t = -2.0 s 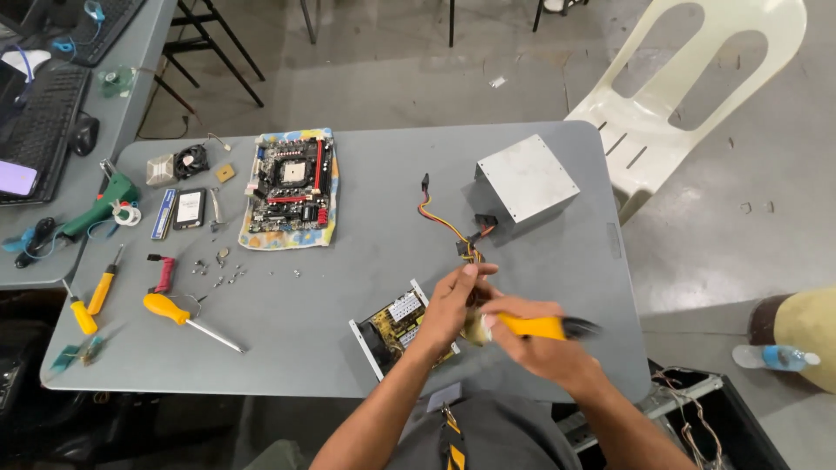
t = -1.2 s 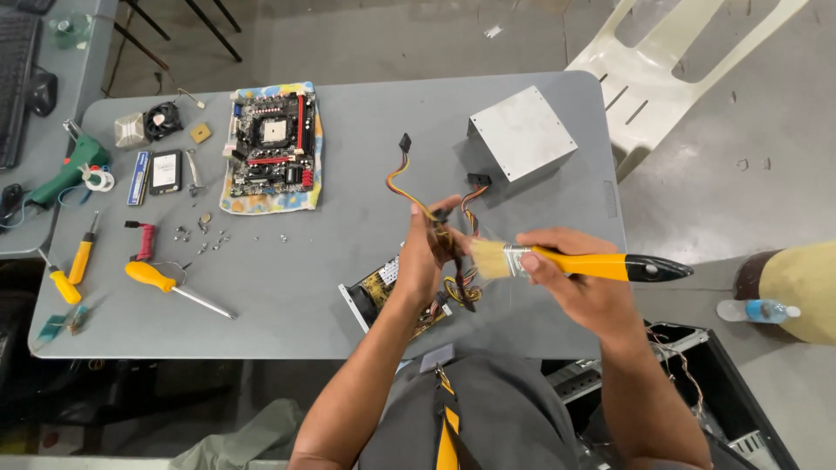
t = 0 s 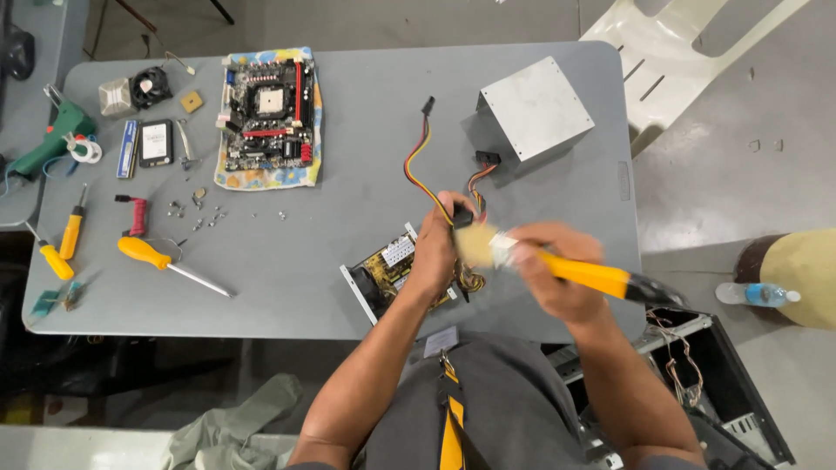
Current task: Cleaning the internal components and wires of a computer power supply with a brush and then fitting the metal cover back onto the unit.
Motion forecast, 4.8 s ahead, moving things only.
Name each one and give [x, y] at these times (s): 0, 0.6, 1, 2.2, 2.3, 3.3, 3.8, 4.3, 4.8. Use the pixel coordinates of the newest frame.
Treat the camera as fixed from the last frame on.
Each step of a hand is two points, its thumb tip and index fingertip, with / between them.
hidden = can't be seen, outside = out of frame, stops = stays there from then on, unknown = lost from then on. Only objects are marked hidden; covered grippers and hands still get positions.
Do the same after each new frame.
yellow-handled paintbrush: [564, 266] [563, 257] [554, 273] [575, 284] [579, 280] [736, 269] [741, 277] [716, 300] [670, 289]
power supply wire bundle with connectors: [465, 219] [466, 219] [464, 228] [486, 222] [489, 221] [488, 255] stops
left hand: [435, 193]/[470, 218] [443, 198]/[477, 214] [451, 197]/[437, 183] [492, 170]/[487, 155] [493, 167]/[496, 161] [547, 235]/[533, 234] [533, 216]/[548, 223] [523, 224]/[538, 235] [535, 217]/[547, 224]
right hand: [519, 245]/[515, 236] [495, 245]/[487, 244] [523, 275]/[516, 276] [560, 269]/[552, 272] [566, 264]/[557, 262] [665, 233]/[666, 220] [680, 240]/[684, 227] [637, 250]/[643, 242] [592, 249]/[588, 246]

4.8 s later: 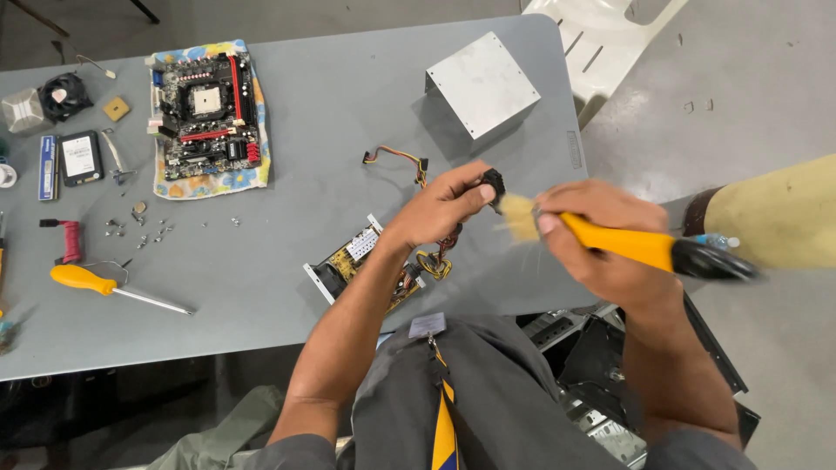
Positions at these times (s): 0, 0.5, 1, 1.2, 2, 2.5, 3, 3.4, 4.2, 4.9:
yellow-handled paintbrush: [620, 242] [616, 247] [631, 247] [574, 249] [562, 222] [522, 217] [578, 214] [553, 218] [503, 256] [524, 235]
power supply wire bundle with connectors: [449, 235] [439, 238] [438, 225] [436, 230] [437, 219] [425, 217] [445, 217] [443, 221] [447, 228] [444, 208]
left hand: [490, 190]/[502, 196] [494, 193]/[507, 196] [490, 212]/[490, 216] [442, 189]/[469, 219] [424, 155]/[455, 199] [409, 159]/[442, 207] [438, 169]/[466, 212] [441, 172]/[461, 224] [450, 177]/[468, 219] [413, 148]/[454, 173]
right hand: [545, 212]/[540, 210] [544, 216]/[544, 208] [579, 219]/[577, 204] [516, 235]/[505, 228] [510, 219]/[494, 209] [473, 218]/[465, 217] [537, 185]/[527, 182] [499, 213]/[491, 219] [482, 275]/[476, 284] [512, 221]/[481, 239]

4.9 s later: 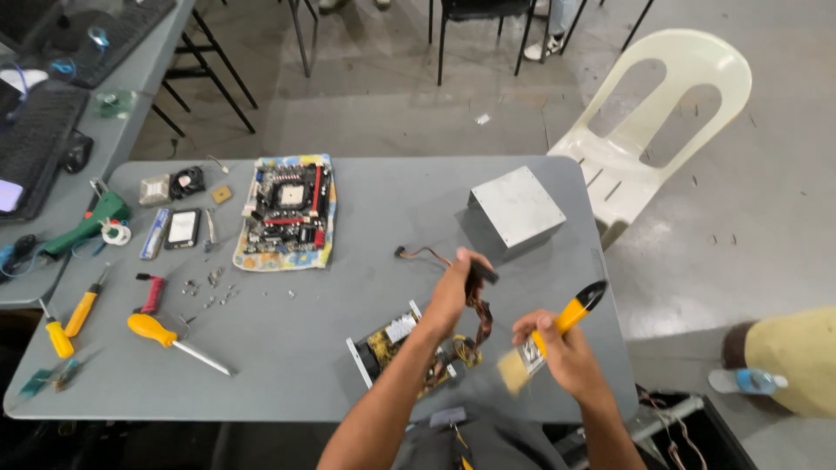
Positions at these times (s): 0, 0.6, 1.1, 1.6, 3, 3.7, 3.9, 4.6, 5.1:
yellow-handled paintbrush: [554, 333] [511, 301] [519, 317] [543, 308] [543, 322] [543, 355] [528, 360] [416, 341] [375, 330]
open power supply unit: [395, 346] [395, 346] [395, 346] [395, 346] [395, 346] [412, 355] [404, 358] [400, 358] [392, 359]
left hand: [460, 248]/[492, 272] [467, 254]/[493, 263] [479, 254]/[497, 257] [496, 272]/[500, 257] [491, 259]/[496, 256] [402, 310]/[389, 295] [370, 330]/[348, 320] [365, 344]/[363, 339] [366, 351]/[357, 345]
right hand: [543, 318]/[513, 333] [475, 280]/[480, 288] [486, 281]/[486, 292] [501, 285]/[504, 291] [515, 297]/[510, 297] [517, 345]/[517, 334] [501, 355]/[505, 346] [402, 342]/[396, 333] [367, 336]/[364, 327]

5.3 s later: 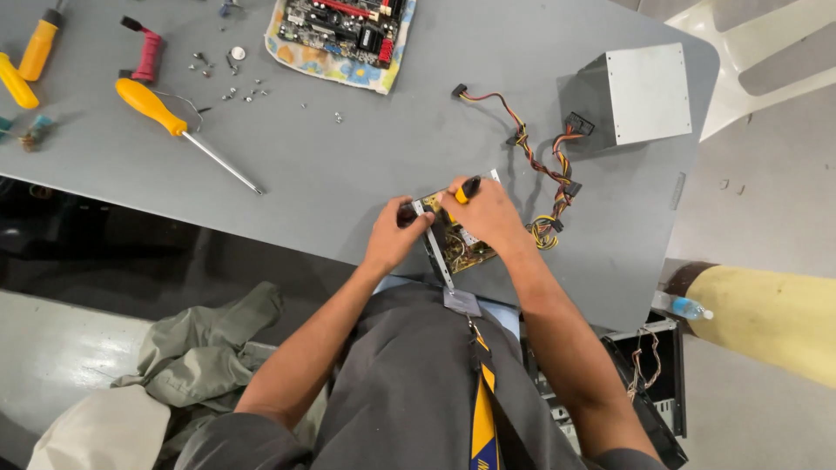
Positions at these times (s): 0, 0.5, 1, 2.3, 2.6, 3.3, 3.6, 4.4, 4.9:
yellow-handled paintbrush: [461, 196] [463, 184] [462, 175] [476, 192] [493, 202] [574, 213] [544, 204] [484, 196] [477, 203]
open power supply unit: [461, 232] [464, 224] [462, 223] [459, 218] [465, 214] [440, 214] [453, 216] [471, 228] [468, 229]
left hand: [435, 215]/[413, 199] [432, 203]/[413, 182] [434, 191]/[417, 178] [425, 184]/[415, 169] [425, 185]/[412, 173] [398, 202]/[396, 188] [422, 199]/[408, 182] [435, 170]/[438, 196] [430, 178]/[436, 198]
right hand: [448, 196]/[455, 209] [446, 174]/[442, 180] [452, 180]/[451, 194] [468, 191]/[461, 197] [489, 191]/[480, 199] [585, 205]/[573, 202] [538, 197]/[540, 195] [493, 173]/[484, 187] [485, 176]/[475, 191]

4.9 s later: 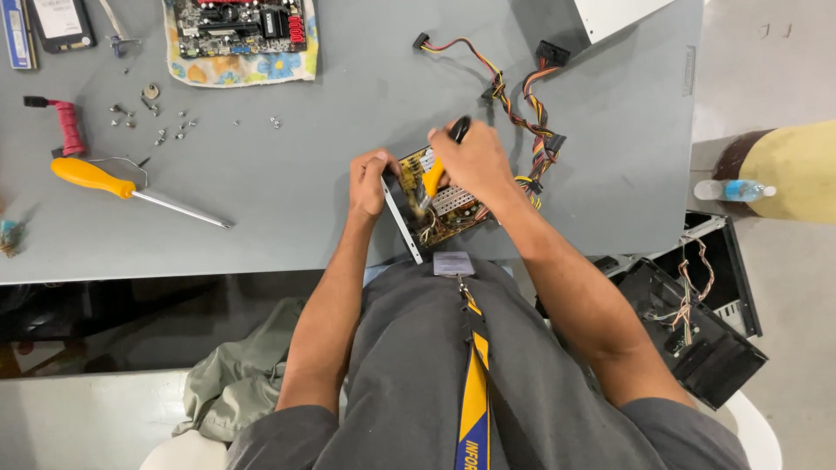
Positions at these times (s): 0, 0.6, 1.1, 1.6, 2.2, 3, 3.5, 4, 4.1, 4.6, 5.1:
yellow-handled paintbrush: [436, 171] [438, 164] [429, 170] [447, 223] [436, 220] [443, 232] [468, 207] [456, 216] [454, 204] [438, 211] [442, 219]
left hand: [387, 156]/[402, 174] [388, 158]/[402, 174] [384, 154]/[403, 175] [381, 148]/[401, 177] [382, 148]/[402, 173] [383, 149]/[403, 173] [406, 131]/[410, 172] [430, 121]/[421, 163] [433, 121]/[422, 163] [448, 117]/[445, 151] [456, 112]/[451, 137]
right hand: [434, 139]/[430, 158] [438, 131]/[438, 156] [436, 129]/[433, 153] [456, 200]/[462, 218] [443, 188]/[446, 217] [439, 191]/[448, 225] [470, 151]/[472, 190] [430, 169]/[458, 208] [437, 147]/[455, 190] [430, 181]/[453, 217] [442, 186]/[462, 222]

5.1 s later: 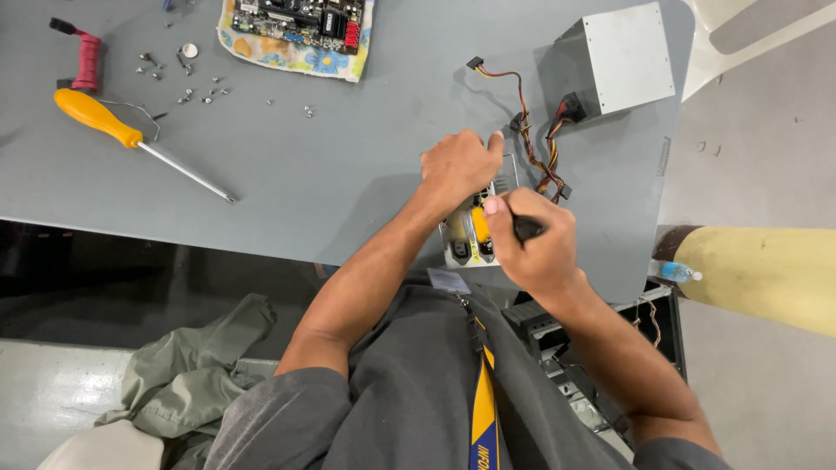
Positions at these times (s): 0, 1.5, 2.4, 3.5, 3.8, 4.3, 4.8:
yellow-handled paintbrush: [486, 225] [467, 198] [459, 175] [447, 170] [447, 174] [462, 167] [468, 176]
open power supply unit: [475, 215] [442, 213] [439, 218] stops
left hand: [501, 138]/[482, 161] [395, 140]/[415, 179] [403, 154]/[411, 175] [401, 153]/[411, 173] [400, 154]/[404, 179] [399, 152]/[394, 181] [398, 151]/[394, 182]
right hand: [494, 194]/[502, 231] [471, 162]/[468, 186] [459, 149]/[453, 168] [443, 145]/[440, 160] [448, 146]/[443, 166] [468, 133]/[461, 156] [480, 140]/[470, 162]

